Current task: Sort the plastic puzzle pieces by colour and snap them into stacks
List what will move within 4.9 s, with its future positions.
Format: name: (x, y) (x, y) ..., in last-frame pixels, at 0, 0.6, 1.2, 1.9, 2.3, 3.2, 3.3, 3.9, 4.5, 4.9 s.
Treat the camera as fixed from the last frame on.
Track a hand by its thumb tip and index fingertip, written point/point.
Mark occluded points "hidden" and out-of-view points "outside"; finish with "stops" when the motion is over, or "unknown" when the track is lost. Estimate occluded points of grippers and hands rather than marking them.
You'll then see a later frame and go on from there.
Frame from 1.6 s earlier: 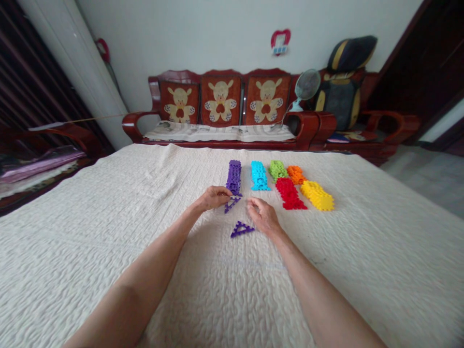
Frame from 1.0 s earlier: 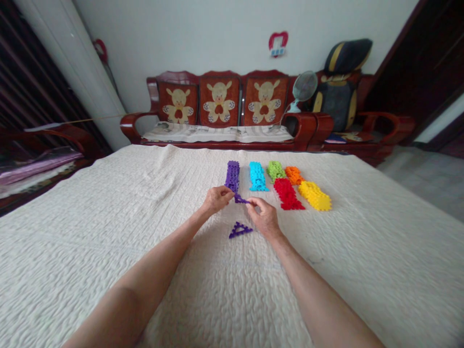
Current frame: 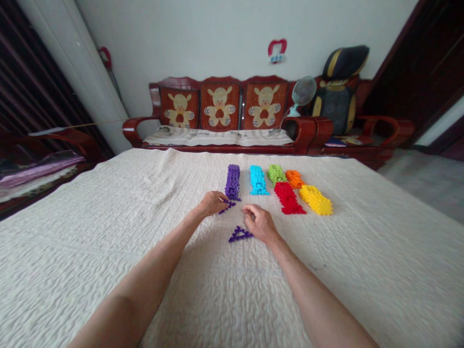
purple triangular puzzle piece: (228, 206) (235, 197) (233, 198) (233, 198) hidden hidden hidden hidden hidden hidden
purple triangular puzzle piece: (240, 234) (240, 234) (240, 234) (237, 234) (242, 213) (241, 208) (240, 210) (236, 208) (233, 200) (232, 199)
left hand: (225, 205)/(228, 201) (230, 197)/(235, 194) (224, 193)/(229, 189) (223, 196)/(228, 195) (237, 206)/(239, 209) (240, 204)/(240, 209) (238, 199)/(237, 206) (227, 207)/(232, 212) (224, 199)/(227, 202) (223, 196)/(226, 197)
right hand: (249, 216)/(242, 212) (249, 215)/(242, 212) (241, 224)/(239, 220) (243, 228)/(240, 228) (249, 211)/(247, 210) (247, 211)/(244, 208) stops

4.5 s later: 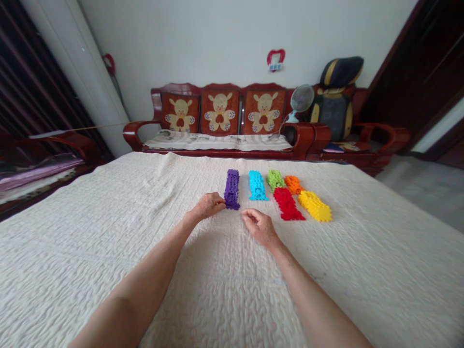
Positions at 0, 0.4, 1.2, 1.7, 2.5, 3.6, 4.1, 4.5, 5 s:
left hand: (223, 205)/(226, 208) (222, 201)/(225, 202) (212, 205)/(216, 202) (208, 207)/(214, 205) (208, 205)/(214, 204) (230, 205)/(222, 185) (239, 199)/(229, 180) (236, 197)/(231, 184) (234, 191)/(232, 184)
right hand: (245, 217)/(241, 215) (245, 217)/(241, 216) (245, 217)/(240, 216) (246, 217)/(242, 215) (248, 217)/(244, 217) (248, 216)/(242, 215) (247, 216)/(241, 214) (249, 217)/(243, 214) (233, 203)/(237, 188)

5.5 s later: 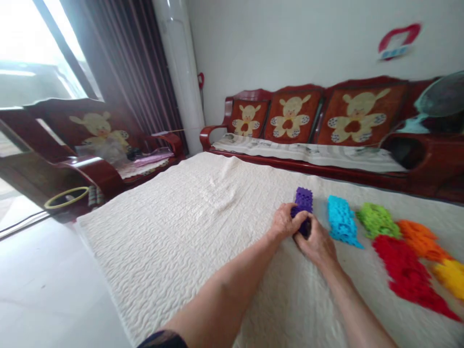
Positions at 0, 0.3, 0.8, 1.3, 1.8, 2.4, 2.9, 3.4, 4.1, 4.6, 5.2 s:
stack of purple triangular pieces: (302, 218) (290, 223) (186, 203) (174, 201) stops
stack of purple square pieces: (304, 198) (304, 198) (304, 198) (304, 198) (304, 198) (301, 204) (270, 202) (185, 184) (184, 189) stops
stack of light blue pieces: (342, 221) (342, 221) (342, 221) (342, 221) (342, 221) (342, 221) (342, 221) (342, 221) (342, 221) (338, 214) (326, 216)
left hand: (304, 213)/(298, 205) (292, 212)/(287, 204) (179, 189)/(182, 190) (165, 188)/(168, 187) (257, 187)/(259, 183) (306, 195)/(309, 194) (270, 196)/(268, 187) (184, 177)/(179, 170) (221, 193)/(223, 190) (313, 199)/(312, 194) (341, 208)/(339, 203)
right hand: (296, 228)/(305, 213) (283, 227)/(290, 214) (186, 209)/(184, 196) (199, 213)/(191, 206) (292, 215)/(306, 201) (294, 215)/(310, 203) (268, 212)/(275, 197) unknown

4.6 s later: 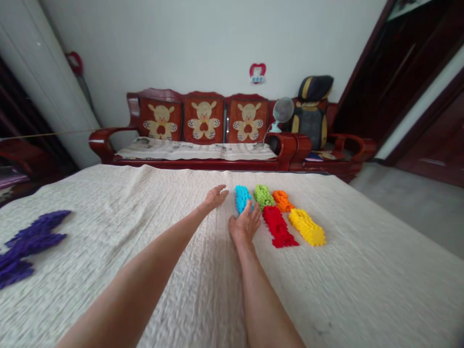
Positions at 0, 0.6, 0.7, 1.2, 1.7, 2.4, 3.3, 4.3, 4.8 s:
stack of light blue pieces: (243, 199) (239, 203) (236, 201) (185, 216) (63, 230) (78, 226) stops
stack of green pieces: (263, 196) (263, 196) (263, 196) (263, 196) (263, 196) (263, 196) (260, 195) (239, 205) (136, 209)
stack of red pieces: (278, 227) (278, 227) (278, 227) (278, 227) (278, 227) (278, 227) (272, 219) (249, 221) (135, 226)
left hand: (225, 192)/(225, 187) (243, 193)/(243, 189) (240, 194)/(240, 189) (176, 206)/(175, 197) (46, 207)/(45, 194) (184, 214)/(189, 212) (265, 183)/(258, 179) (241, 203)/(239, 194) (121, 209)/(119, 201)
right hand: (236, 216)/(248, 201) (238, 215)/(246, 200) (236, 215)/(244, 200) (180, 228)/(188, 206) (55, 235)/(78, 207) (231, 230)/(229, 216) (270, 230)/(283, 215) (248, 232)/(257, 213) (126, 238)/(138, 213)

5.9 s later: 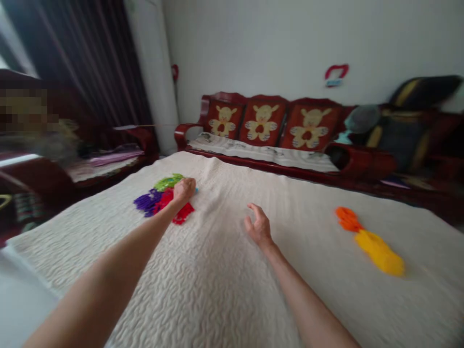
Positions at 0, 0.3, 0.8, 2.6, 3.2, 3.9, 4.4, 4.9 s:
stack of orange pieces: (348, 219) (348, 219) (348, 219) hidden (163, 184) stops
stack of yellow pieces: (380, 252) (380, 252) (372, 245) (190, 181) (193, 194) stops
single orange puzzle piece: hidden hidden hidden hidden hidden (367, 234) (306, 213) (286, 212)
left hand: (192, 182)/(194, 185) (252, 193)/(254, 194) (337, 206)/(325, 201) unknown
right hand: (248, 216)/(246, 204) (350, 241)/(363, 228) (366, 252)/(389, 246) (186, 184)/(195, 178) (222, 189)/(224, 179) (332, 214)/(337, 205) (311, 213)/(307, 213) (277, 215)/(279, 212)

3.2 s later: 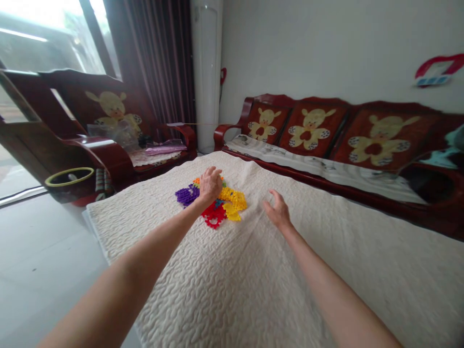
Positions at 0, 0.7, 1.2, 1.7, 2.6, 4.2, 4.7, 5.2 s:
stack of purple triangular pieces: (186, 196) (186, 196) (186, 196) (186, 196) (186, 196) hidden (191, 204) (203, 210)
stack of light blue pieces: (218, 203) (218, 203) (218, 203) (218, 203) hidden hidden (211, 181) (228, 202)
stack of green pieces: (212, 180) (212, 180) (212, 180) (212, 180) (212, 180) hidden (211, 184) (223, 189)
stack of red pieces: (213, 215) (213, 215) (213, 215) (213, 215) (213, 215) hidden (212, 211) (226, 222)
stack of orange pieces: (198, 183) (198, 183) (198, 183) (198, 183) (198, 183) hidden (202, 191) (216, 212)
stack of yellow pieces: (233, 202) (233, 202) (233, 202) (233, 202) (234, 200) (236, 189) (236, 189) (240, 190)
single orange puzzle piece: hidden outside (385, 260) (349, 249) hidden hidden hidden hidden
left hand: (218, 179)/(223, 173) (244, 216)/(245, 211) (243, 215)/(243, 211) (242, 215)/(244, 212) (238, 216)/(244, 205) unknown
right hand: (266, 200)/(268, 189) (437, 275)/(447, 263) (394, 263)/(385, 259) (334, 248)/(336, 245) (301, 250)/(303, 243) stops

